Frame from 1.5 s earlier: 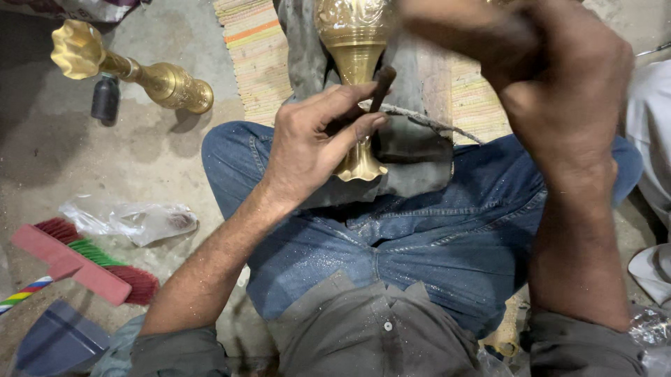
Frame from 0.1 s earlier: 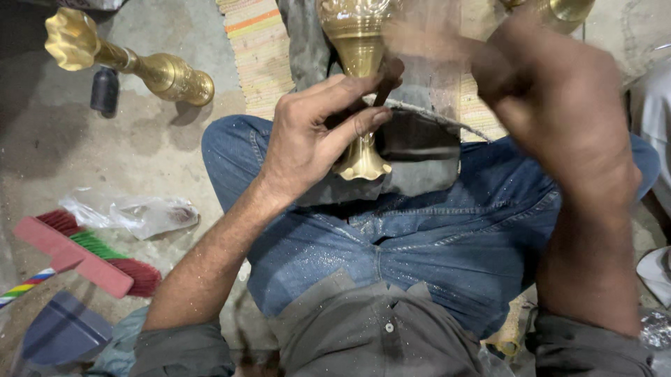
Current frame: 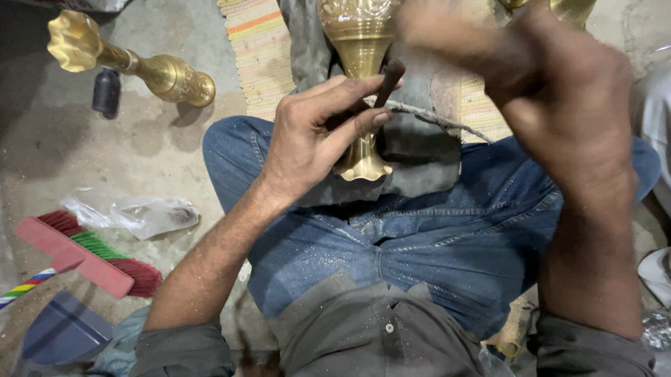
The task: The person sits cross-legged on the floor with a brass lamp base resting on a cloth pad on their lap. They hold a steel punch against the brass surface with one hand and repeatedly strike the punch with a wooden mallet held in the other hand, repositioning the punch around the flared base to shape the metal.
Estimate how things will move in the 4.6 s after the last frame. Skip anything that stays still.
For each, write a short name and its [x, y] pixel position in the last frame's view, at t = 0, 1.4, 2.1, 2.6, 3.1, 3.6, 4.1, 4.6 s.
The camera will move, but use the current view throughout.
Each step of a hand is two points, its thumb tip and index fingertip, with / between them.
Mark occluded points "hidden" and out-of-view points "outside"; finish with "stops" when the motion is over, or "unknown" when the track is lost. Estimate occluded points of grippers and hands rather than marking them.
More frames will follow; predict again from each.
steel punch: [386, 88] [387, 93] [386, 94] [386, 96] [384, 100] [379, 108] [382, 113] [370, 97]
wooden mallet: [477, 47] [558, 45] [551, 44] [555, 46] [537, 54] [480, 75] [541, 54] [457, 96]
left hand: [380, 121]/[382, 82] [382, 123]/[385, 82] [383, 123]/[388, 81] [378, 122]/[386, 83] [378, 125]/[387, 86] [375, 131]/[381, 92] [371, 138]/[382, 105] [367, 136]/[373, 114]
right hand: [488, 76]/[511, 61] [521, 83]/[523, 70] [497, 72]/[529, 56] [525, 80]/[527, 59] [523, 88]/[531, 61] [511, 94]/[532, 69] [514, 93]/[524, 69] [502, 90]/[515, 76]

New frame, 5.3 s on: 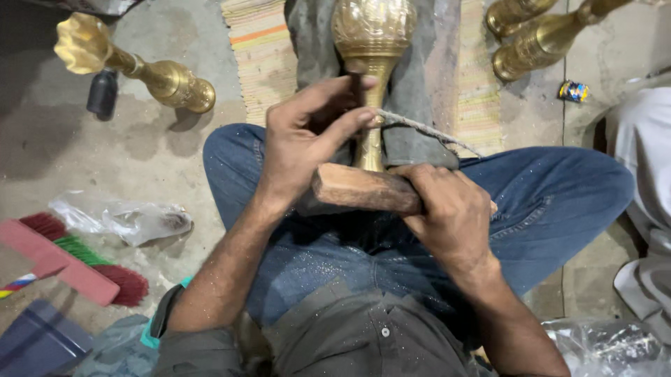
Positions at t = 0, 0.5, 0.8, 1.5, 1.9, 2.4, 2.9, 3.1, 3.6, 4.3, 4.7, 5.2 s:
steel punch: [356, 89] [389, 93] [391, 92] [393, 96] [394, 93] [394, 97] stops
wooden mallet: [383, 192] [470, 83] [533, 53] [477, 73] [476, 61] [475, 74] [471, 73] [467, 75] [474, 75] [482, 66] [569, 59] [534, 60]
left hand: [364, 115]/[366, 81] [387, 124]/[389, 87] [389, 122]/[391, 85] [390, 124]/[390, 86] [392, 123]/[392, 84] [394, 126]/[389, 86] [392, 125]/[389, 85] [392, 125]/[389, 85] [386, 126]/[386, 90] stops
right hand: [403, 204]/[401, 176] [470, 113]/[490, 83] [490, 81]/[513, 54] [491, 97]/[511, 72] [495, 87]/[513, 66] [495, 102]/[511, 72] [492, 97]/[507, 83] [491, 93]/[505, 79] [496, 104]/[512, 81] [487, 96]/[511, 75] [531, 81]/[543, 89] [495, 105]/[515, 77]

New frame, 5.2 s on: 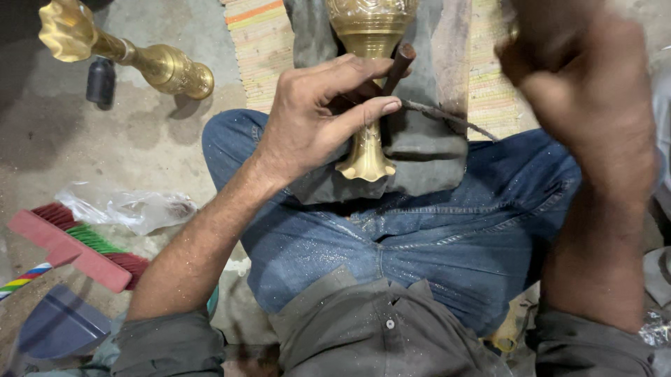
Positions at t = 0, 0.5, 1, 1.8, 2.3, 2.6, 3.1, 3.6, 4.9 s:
steel punch: [393, 75] [393, 76] [392, 82] [394, 77] [394, 76] [393, 77] [391, 78] [390, 80] [292, 71]
wooden mallet: [556, 29] [567, 28] [476, 55] [559, 33] [632, 30] [548, 41] [530, 25] [561, 37] [410, 208]
left hand: [390, 109]/[389, 66] [385, 106]/[391, 65] [386, 111]/[389, 71] [387, 108]/[392, 67] [388, 107]/[393, 62] [389, 110]/[391, 66] [385, 107]/[390, 63] [384, 107]/[393, 65] [316, 85]/[310, 55]
right hand: [510, 81]/[533, 49] [542, 57]/[556, 42] [503, 71]/[525, 59] [521, 60]/[529, 32] [569, 39]/[560, 42] [512, 50]/[544, 22] [521, 53]/[536, 36] [510, 48]/[540, 25] [416, 190]/[415, 163]

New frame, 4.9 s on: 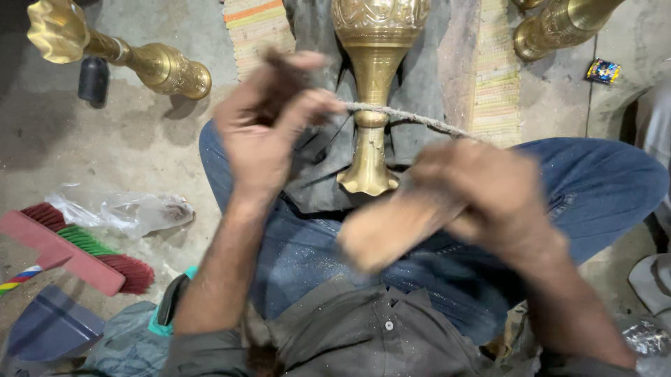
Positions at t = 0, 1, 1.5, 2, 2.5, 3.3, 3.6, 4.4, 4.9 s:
steel punch: [294, 78] [384, 97] [385, 101] [383, 96] [383, 100] [387, 94] stops
wooden mallet: [411, 218] [470, 48] [467, 58] [547, 46] [466, 60] [515, 43] [543, 48] [470, 63] [473, 59]
left hand: [318, 92]/[313, 61] [388, 128]/[380, 91] [391, 126]/[379, 89] [387, 128]/[381, 90] [388, 128]/[379, 92] [390, 124]/[386, 83] stops
right hand: [417, 199]/[418, 173] [496, 78]/[511, 46] [497, 72]/[519, 58] [502, 53]/[528, 65] [502, 69]/[524, 63] [502, 71]/[519, 61] [491, 71]/[523, 67] [500, 87]/[520, 70] [500, 86]/[519, 69]

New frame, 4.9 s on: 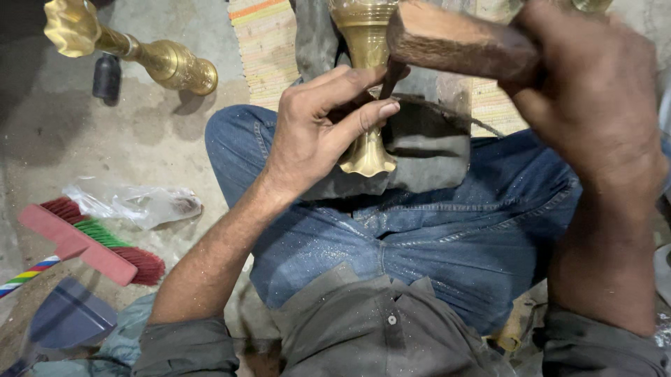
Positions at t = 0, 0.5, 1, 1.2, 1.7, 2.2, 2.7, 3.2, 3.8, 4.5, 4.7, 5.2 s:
steel punch: [389, 83] [392, 80] [393, 82] [392, 83] [393, 85] [390, 95] [396, 93] [393, 102] [392, 112] [337, 88] [299, 97] [403, 86]
wooden mallet: [474, 45] [495, 30] [569, 38] [556, 36] [580, 40] [487, 58] [580, 43] [495, 66] [495, 76] outside outside [514, 48]
left hand: [390, 110]/[387, 69] [389, 113]/[391, 68] [389, 112]/[393, 71] [389, 114]/[396, 69] [387, 114]/[397, 71] [386, 112]/[392, 76] [386, 119]/[392, 83] [389, 120]/[401, 81] [385, 126]/[396, 87] [347, 106]/[350, 73] [313, 107]/[309, 82] [400, 113]/[404, 69]
right hand: [502, 71]/[520, 53] [513, 72]/[534, 67] [514, 82]/[535, 52] [511, 66]/[530, 38] [524, 74]/[553, 44] [523, 86]/[542, 58] [531, 83]/[554, 61] [523, 79]/[556, 53] [530, 81]/[542, 49] [459, 7]/outside outside outside

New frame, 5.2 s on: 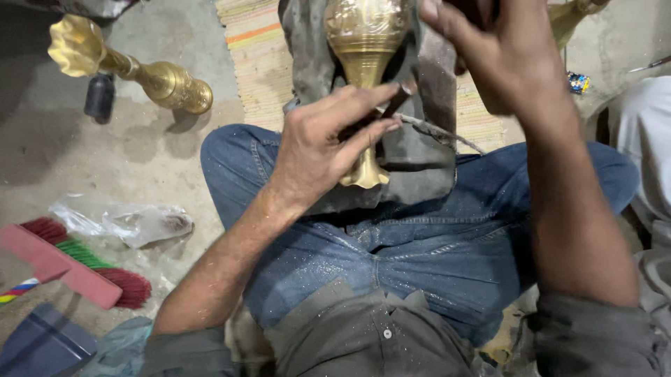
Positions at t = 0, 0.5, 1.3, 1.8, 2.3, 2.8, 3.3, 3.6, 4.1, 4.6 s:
steel punch: [393, 106] [382, 92] [382, 94] [385, 97] [386, 105] [388, 102] [390, 105] [387, 108] [282, 126] [342, 115]
wooden mallet: [491, 73] [455, 59] [512, 61] [513, 64] [448, 77] [484, 60] [517, 73] [454, 73] [369, 199] [466, 100]
left hand: [392, 131]/[394, 90] [380, 122]/[374, 85] [378, 126]/[377, 86] [383, 128]/[379, 87] [383, 130]/[381, 91] [381, 131]/[386, 88] [384, 134]/[389, 91] [379, 136]/[381, 95] [297, 131]/[282, 104] [364, 127]/[349, 98]
right hand: [437, 21]/[467, 20] [469, 91]/[477, 46] [468, 74]/[494, 77] [471, 88]/[487, 81] [477, 96]/[494, 86] [489, 79]/[498, 64] [476, 89]/[497, 73] [480, 93]/[502, 74] [403, 201]/[397, 173] [468, 137]/[485, 108]

